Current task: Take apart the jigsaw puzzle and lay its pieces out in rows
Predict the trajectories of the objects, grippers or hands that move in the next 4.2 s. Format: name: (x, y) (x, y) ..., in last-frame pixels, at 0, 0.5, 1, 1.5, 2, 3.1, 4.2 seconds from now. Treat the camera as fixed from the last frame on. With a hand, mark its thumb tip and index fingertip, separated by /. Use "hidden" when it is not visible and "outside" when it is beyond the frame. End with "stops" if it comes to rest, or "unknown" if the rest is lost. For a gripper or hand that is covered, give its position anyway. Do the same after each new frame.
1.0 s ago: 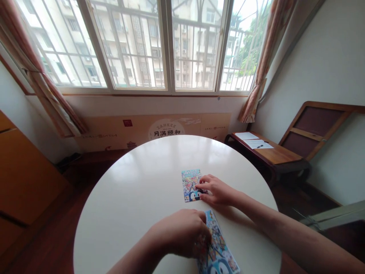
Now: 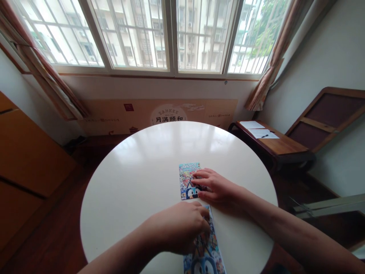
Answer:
blue Bluey picture pouch: (204, 247) (199, 230) stops
left hand: (195, 248)/(209, 243) (178, 169)/(179, 169) (180, 168)/(180, 167) (179, 168)/(179, 166) (179, 166)/(181, 166) (172, 162)/(173, 161) (170, 161)/(171, 159)
right hand: (200, 195)/(190, 183) (199, 176)/(194, 168) (190, 166)/(188, 162) (189, 168)/(186, 162) (190, 166)/(186, 164) (188, 163)/(185, 164) (192, 167)/(190, 165)

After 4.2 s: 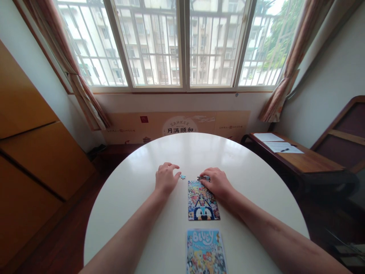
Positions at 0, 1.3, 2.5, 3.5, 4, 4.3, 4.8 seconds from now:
colorful cartoon jigsaw puzzle: (202, 199) (201, 200) (200, 199) (200, 200) (195, 199) stops
left hand: (179, 173)/(180, 170) (194, 177)/(196, 178) (182, 172)/(183, 173) (195, 176)/(196, 177) (196, 176)/(198, 177) (195, 176)/(197, 177) (194, 173)/(196, 174)

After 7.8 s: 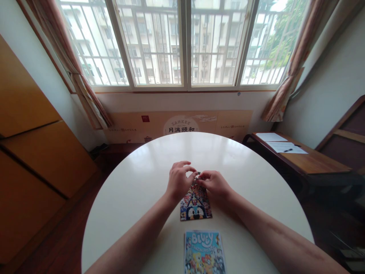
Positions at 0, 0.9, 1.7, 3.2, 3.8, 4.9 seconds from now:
colorful cartoon jigsaw puzzle: (196, 200) (200, 194) (201, 197) (202, 198) (202, 199) (200, 200)
left hand: (192, 172)/(194, 171) (186, 174)/(187, 175) (179, 172)/(180, 173) (182, 170)/(183, 172) (195, 177)/(196, 177) (192, 177)/(193, 178)
right hand: (198, 181)/(198, 183) (202, 177)/(202, 178) (204, 180)/(199, 174) (200, 181)/(197, 181) (199, 180)/(196, 175) (201, 182)/(199, 181)

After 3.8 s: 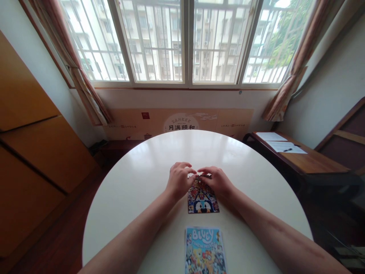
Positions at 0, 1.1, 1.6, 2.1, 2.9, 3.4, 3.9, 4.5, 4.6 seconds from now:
left hand: (195, 174)/(196, 174) (193, 174)/(194, 175) (192, 172)/(193, 174) (192, 171)/(193, 174) (194, 172)/(195, 174) (193, 173)/(195, 175) (192, 172)/(193, 174) (177, 167)/(176, 169) (176, 168)/(176, 169)
right hand: (199, 177)/(196, 172) (201, 180)/(200, 178) (199, 178)/(200, 178) (198, 178)/(200, 178) (200, 178)/(203, 176) (199, 179)/(203, 176) (198, 179)/(202, 178) stops

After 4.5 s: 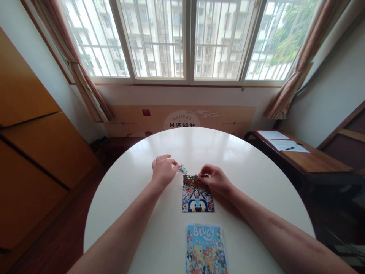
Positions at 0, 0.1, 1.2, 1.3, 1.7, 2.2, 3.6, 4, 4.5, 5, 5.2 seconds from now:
small jigsaw piece: hidden hidden hidden hidden (202, 176) (205, 171) (186, 165) (187, 165) (189, 166) hidden hidden
small jigsaw piece: hidden hidden hidden hidden hidden hidden (181, 166) (173, 171) (176, 172) hidden hidden
left hand: (178, 164)/(177, 166) (177, 165)/(177, 166) (197, 173)/(198, 174) (198, 173)/(199, 173) (202, 182)/(201, 185) (199, 177)/(200, 177) (183, 165)/(183, 169) (173, 169)/(172, 173) (174, 169)/(173, 171) (175, 169)/(174, 171) (177, 168)/(180, 167)
right hand: (198, 178)/(201, 177) (198, 178)/(201, 177) (202, 174)/(201, 175) (202, 174)/(202, 176) (204, 174)/(203, 177) (206, 169)/(203, 171) (187, 166)/(184, 164) (187, 165)/(187, 164) (190, 164)/(189, 165) (196, 164)/(192, 164) (208, 173)/(205, 173)

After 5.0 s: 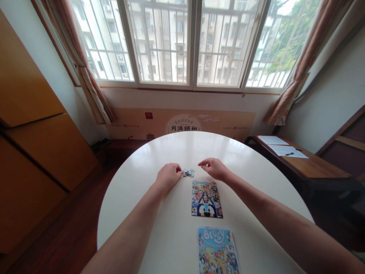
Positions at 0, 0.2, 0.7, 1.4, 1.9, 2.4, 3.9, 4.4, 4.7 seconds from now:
small jigsaw piece: hidden hidden hidden hidden hidden hidden (195, 182) (195, 173) (182, 170)
left hand: (182, 172)/(181, 174) (185, 171)/(187, 170) (184, 171)/(188, 169) (197, 182)/(197, 182) (197, 181)/(198, 180) (196, 181)/(198, 180) (197, 182)/(199, 182) (192, 174)/(194, 175) (181, 170)/(182, 170)
right hand: (202, 167)/(198, 167) (214, 176)/(211, 176) (214, 190)/(210, 181) (210, 190)/(205, 185) (209, 192)/(203, 191) (210, 192)/(201, 191) (209, 198)/(204, 192) stops

